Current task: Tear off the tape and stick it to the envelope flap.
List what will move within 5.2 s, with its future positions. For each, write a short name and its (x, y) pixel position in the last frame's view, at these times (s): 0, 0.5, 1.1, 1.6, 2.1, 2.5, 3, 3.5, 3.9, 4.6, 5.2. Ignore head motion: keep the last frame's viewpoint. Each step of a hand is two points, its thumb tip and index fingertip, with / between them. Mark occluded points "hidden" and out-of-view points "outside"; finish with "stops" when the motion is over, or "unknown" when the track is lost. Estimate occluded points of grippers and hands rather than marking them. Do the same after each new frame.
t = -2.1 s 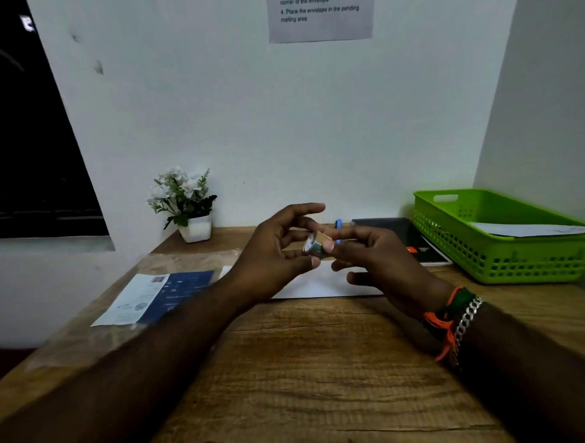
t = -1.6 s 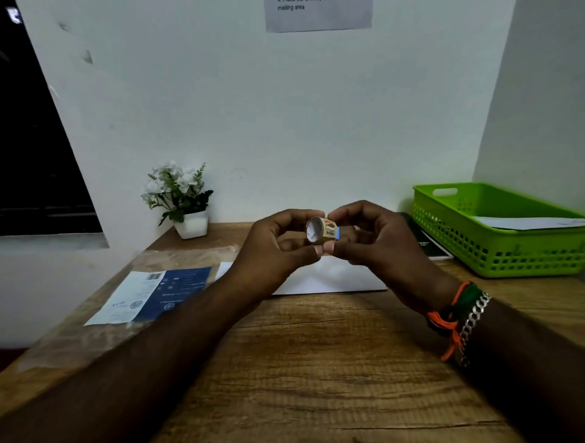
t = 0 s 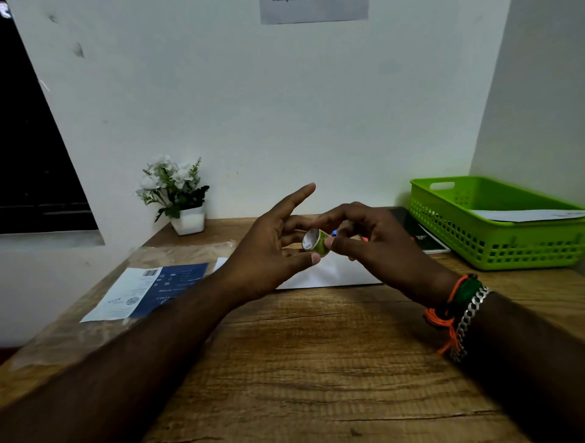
small roll of printed sticker tape: (315, 241) (314, 249) (314, 244) (314, 247) (311, 242) (309, 243) (303, 239) (303, 237) (296, 233) (248, 226) (249, 228)
green stamp-like tape piece: hidden hidden (319, 242) (320, 245) (316, 241) (317, 242) (318, 238) (320, 234) (318, 235) (346, 236) (370, 223)
left hand: (312, 259)/(308, 187) (309, 261)/(319, 203) (311, 251)/(320, 211) (309, 254)/(320, 214) (306, 246)/(318, 218) (307, 248)/(319, 218) (306, 247)/(316, 217) (308, 249)/(319, 223) (299, 242)/(309, 215) (250, 231)/(250, 211) (303, 230)/(293, 215)
right hand: (327, 240)/(316, 226) (325, 239)/(322, 239) (337, 224)/(332, 223) (328, 234)/(330, 235) (331, 229)/(329, 231) (325, 236)/(330, 237) (325, 242)/(330, 231) (326, 235)/(327, 233) (327, 232)/(332, 234) (354, 232)/(355, 240) (380, 224)/(378, 237)

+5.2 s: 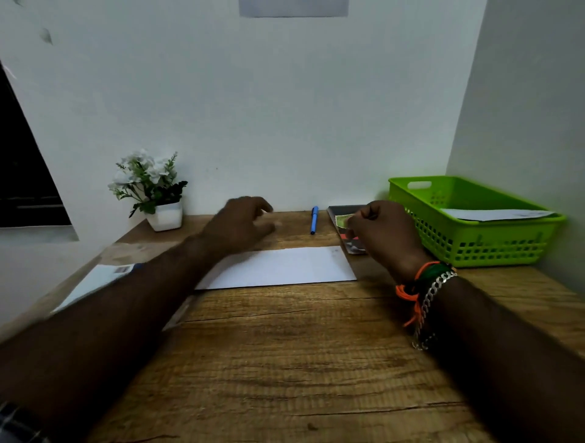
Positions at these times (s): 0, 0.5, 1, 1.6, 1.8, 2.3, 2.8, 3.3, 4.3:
green stamp-like tape piece: (344, 221) (336, 249) (332, 267) (327, 271) stops
left hand: (279, 227)/(270, 212) (328, 303)/(315, 270) (317, 270)/(318, 261) (316, 267)/(321, 260) (316, 267)/(322, 260) (317, 267)/(326, 262) (317, 267)/(326, 264) (321, 268)/(322, 269) (300, 269)/(319, 265)
right hand: (353, 221)/(351, 235) (341, 247)/(349, 259) (335, 262)/(345, 272) (333, 265)/(341, 272) (332, 266)/(340, 271) (330, 267)/(341, 271) (332, 268)/(356, 269) (329, 268)/(353, 274) (342, 267)/(357, 274)

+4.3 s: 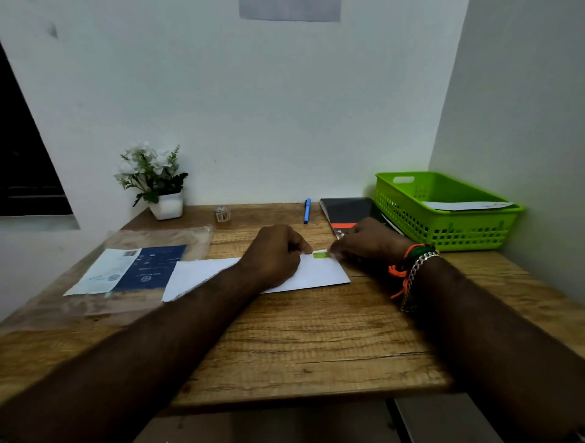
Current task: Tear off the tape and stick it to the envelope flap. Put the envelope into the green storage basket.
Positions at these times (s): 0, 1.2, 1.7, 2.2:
green stamp-like tape piece: (321, 255) (321, 255) (373, 248) (576, 198)
long white envelope: (261, 275) (263, 274) (297, 257) (503, 173)
left hand: (295, 252)/(312, 249) (230, 271)/(201, 236) (215, 217)/(213, 206) (400, 164)/(401, 163)
right hand: (332, 251)/(346, 257) (312, 270)/(328, 264) (375, 260)/(373, 259) outside

